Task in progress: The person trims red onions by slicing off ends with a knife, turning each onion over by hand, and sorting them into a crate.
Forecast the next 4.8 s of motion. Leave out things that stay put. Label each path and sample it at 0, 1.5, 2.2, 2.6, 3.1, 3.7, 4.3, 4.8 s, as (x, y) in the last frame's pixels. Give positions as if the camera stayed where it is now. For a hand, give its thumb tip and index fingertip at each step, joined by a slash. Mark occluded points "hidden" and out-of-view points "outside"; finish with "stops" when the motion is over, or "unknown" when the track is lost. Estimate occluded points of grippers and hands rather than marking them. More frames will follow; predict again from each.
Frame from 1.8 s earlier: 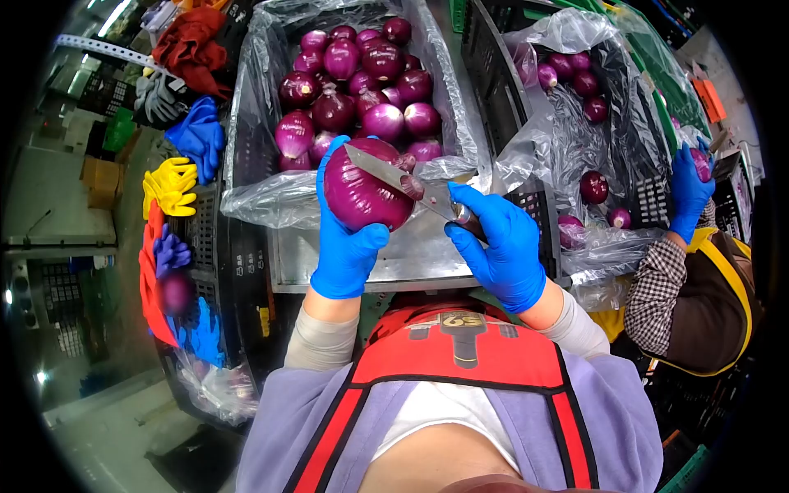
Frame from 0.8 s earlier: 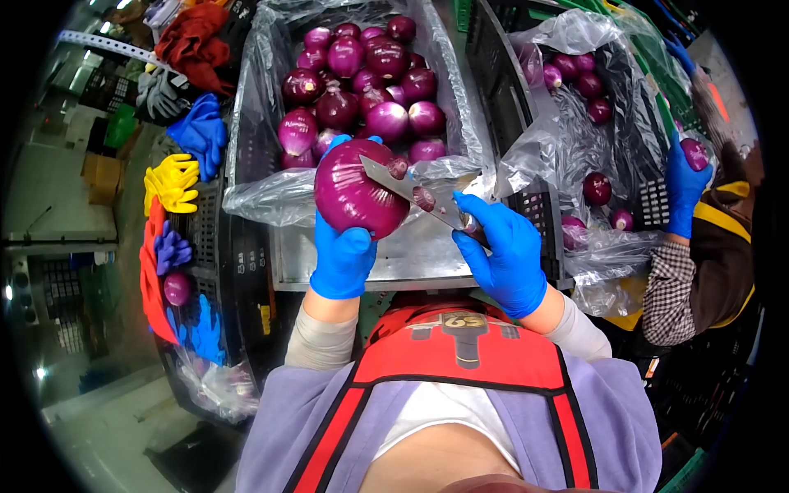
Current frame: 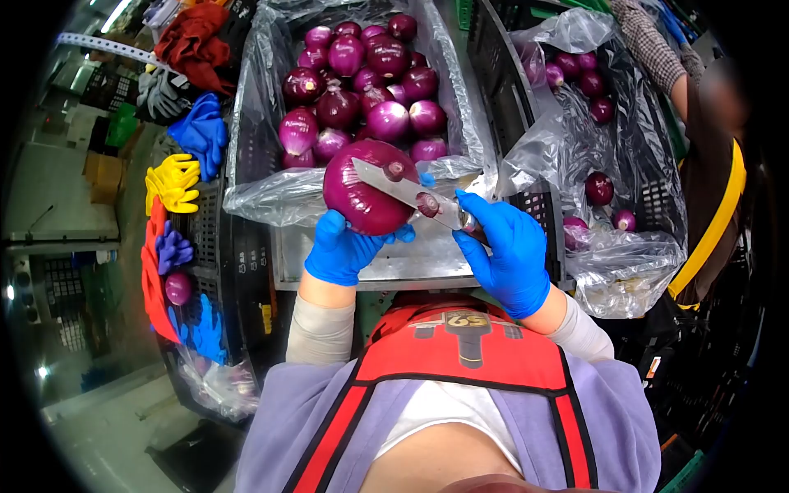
wooden-handled knife: (441, 208) (433, 220) (433, 231) (435, 218) (445, 211) (444, 212) (442, 216) (442, 219)
large round red onion: (370, 187) (370, 200) (370, 217) (371, 215) (350, 190) (353, 187) (358, 182) (353, 188)
left hand: (339, 215)/(382, 156) (288, 211)/(371, 168) (298, 200)/(398, 186) (295, 196)/(392, 181) (365, 206)/(356, 150) (397, 239)/(327, 137) (406, 230)/(324, 136) (408, 221)/(317, 144)
right hand: (460, 235)/(462, 194) (454, 244)/(453, 204) (456, 248)/(451, 209) (461, 238)/(455, 198) (463, 245)/(466, 205) (458, 244)/(460, 204) stops

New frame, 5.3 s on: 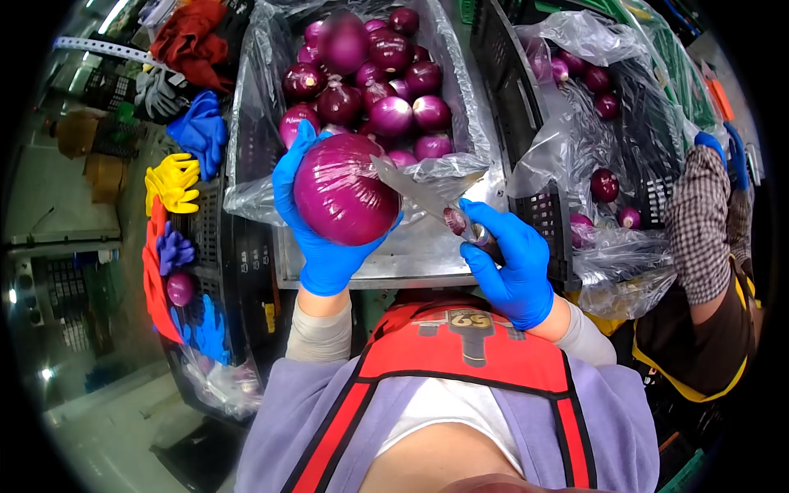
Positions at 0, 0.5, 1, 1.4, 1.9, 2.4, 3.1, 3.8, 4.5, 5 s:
wooden-handled knife: (451, 217) (464, 234) (441, 240) (448, 242) stops
large round red onion: (346, 189) (331, 180) (332, 131) (319, 62) (299, 32) (324, 31) (293, 35) stops
elongated red onion: hidden hidden hidden hidden hidden hidden hidden (575, 132) (497, 123) (506, 120)
left hand: (411, 213)/(308, 145) (379, 231)/(308, 137) (370, 166)/(296, 107) (339, 87)/(294, 39) (297, 38)/(301, 13) (313, 32)/(326, 17) (354, 59)/(359, 42) (390, 140)/(354, 95) (399, 139)/(370, 100) (500, 174)/(503, 85)
right hand: (467, 247)/(469, 203) (461, 257)/(464, 229) (452, 270)/(448, 239) (587, 254)/(584, 205) (590, 176)/(594, 153) (625, 175)/(631, 162) (550, 201)/(548, 184) (564, 146)/(577, 120) (534, 93)/(475, 99) (550, 97)/(490, 87)

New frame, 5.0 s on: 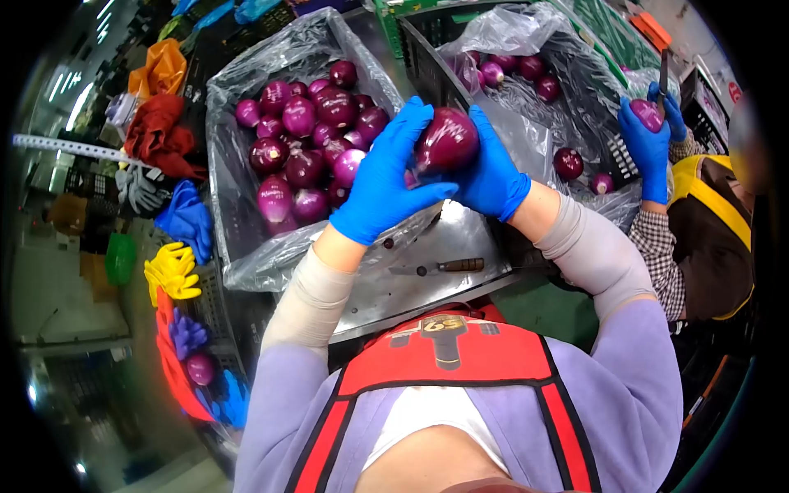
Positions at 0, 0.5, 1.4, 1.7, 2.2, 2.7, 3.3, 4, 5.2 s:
elongated red onion: (445, 141) (406, 144) (383, 141) (378, 144) (381, 133) (393, 141) (396, 130) (399, 146) (263, 114)
left hand: (453, 191)/(431, 111) (413, 163)/(396, 115) (338, 124)/(387, 126) (333, 125)/(383, 124) (395, 154)/(382, 122) (414, 164)/(390, 129) (387, 138)/(392, 126) (412, 168)/(382, 124) (278, 103)/(260, 111)
right hand: (479, 105)/(424, 115) (452, 118)/(408, 152) (415, 148)/(420, 144) (417, 153)/(412, 102) (422, 143)/(408, 112) (430, 138)/(415, 130) (406, 162)/(411, 93) (443, 127)/(401, 161) (538, 85)/(532, 82)

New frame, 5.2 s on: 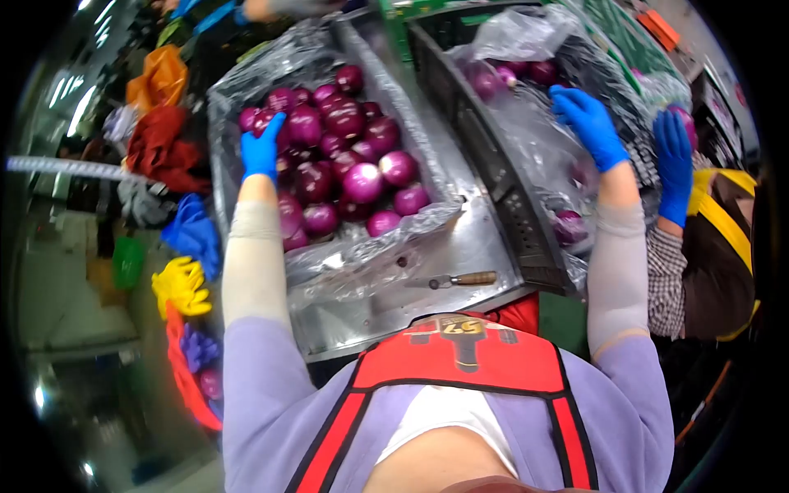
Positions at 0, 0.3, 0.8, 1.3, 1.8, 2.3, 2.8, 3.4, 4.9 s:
elongated red onion: (268, 124) (292, 124) (273, 160) (273, 167) stops
dark red onion: (582, 173) (571, 159) (544, 129) (495, 85) (453, 138) (440, 135) (435, 132) (458, 148) (421, 150)
left hand: (283, 115)/(265, 121) (313, 132)/(275, 114) (310, 158)/(290, 133) (393, 126)/(381, 96) (417, 125)/(450, 127) (399, 126)/(438, 128) (431, 154)/(416, 106) (457, 191)/(436, 121) (411, 174)/(420, 114)
right hand: (556, 98)/(548, 93) (569, 136)/(574, 133) (578, 158)/(585, 148) (484, 120)/(510, 56) (443, 182)/(456, 93) (454, 176)/(465, 94) (462, 146)/(446, 117) (494, 127)/(436, 131) (483, 224)/(508, 143)

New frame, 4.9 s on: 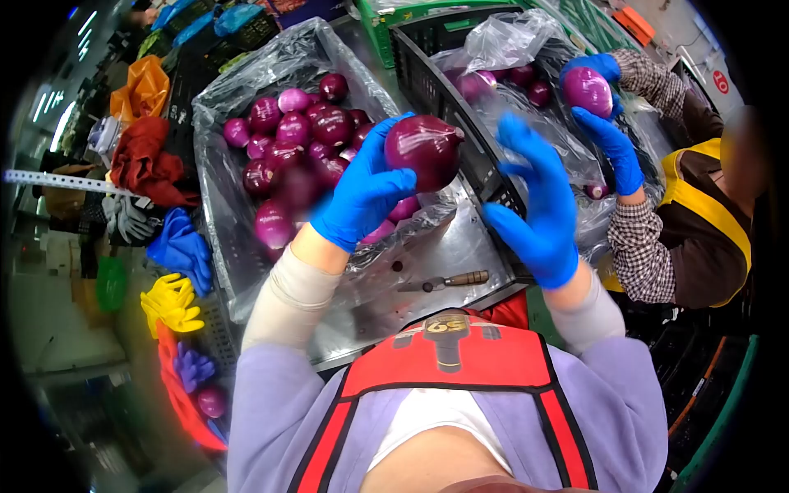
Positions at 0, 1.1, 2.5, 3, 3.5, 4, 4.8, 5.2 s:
wooden-handled knife: (443, 282) (528, 276) (420, 210) (422, 214) (421, 215) (412, 220) (408, 235) (411, 220)
dark red onion: (423, 153) (345, 207) (375, 219) (378, 234) (370, 219) (379, 226) (365, 228) (356, 221)
left hand: (415, 176)/(416, 118) (358, 237)/(343, 171) (402, 261)/(355, 176) (375, 269)/(383, 178) (310, 236)/(367, 183) (340, 246)/(384, 184) (306, 192)/(379, 180) (311, 244)/(363, 185)
right hand: (486, 221)/(507, 144) (502, 316)/(493, 280) (452, 245)/(450, 203) (456, 245)/(454, 206) (455, 245)/(450, 205) (447, 251)/(442, 209) (436, 255)/(432, 212) (443, 248)/(437, 207)

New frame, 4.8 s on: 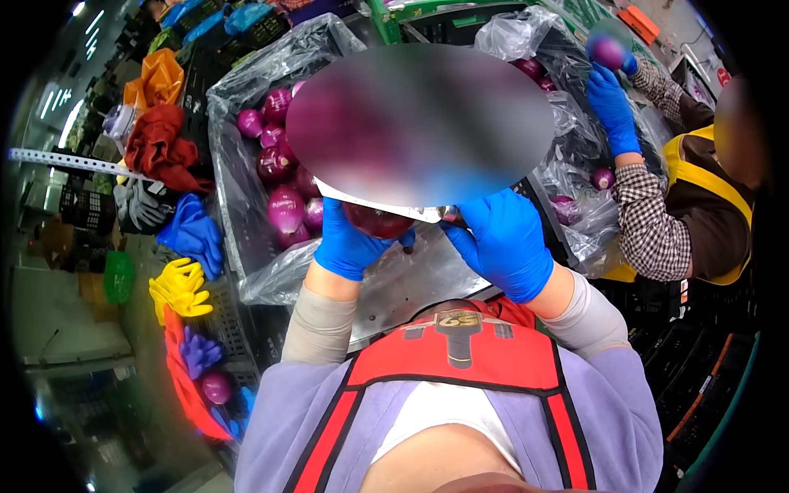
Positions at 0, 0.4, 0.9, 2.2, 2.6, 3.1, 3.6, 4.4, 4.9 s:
wooden-handled knife: (419, 211) (422, 198) (477, 159) (469, 258) stops
dark red onion: (378, 201) (370, 192) (376, 194) (344, 74) (350, 83) (351, 70) (337, 77) stops
bright purple onion: (565, 210) (565, 210) (565, 210) (565, 210) (565, 210) (561, 193) (555, 173) (469, 102) (423, 128)
left hand: (321, 167)/(392, 159) (326, 212)/(376, 163) (304, 180)/(391, 162) (355, 81)/(339, 69) (359, 98)/(347, 78) (366, 71)/(351, 50) (409, 157)/(415, 114) (425, 137)/(423, 98) (395, 118)/(429, 119)
right hand: (447, 226)/(443, 181) (454, 222)/(447, 178) (492, 194)/(497, 157) (537, 119)/(533, 103) (566, 138)/(570, 138) (557, 221)/(561, 212) (552, 190)/(561, 165) (500, 111)/(482, 69) (560, 195)/(573, 136)

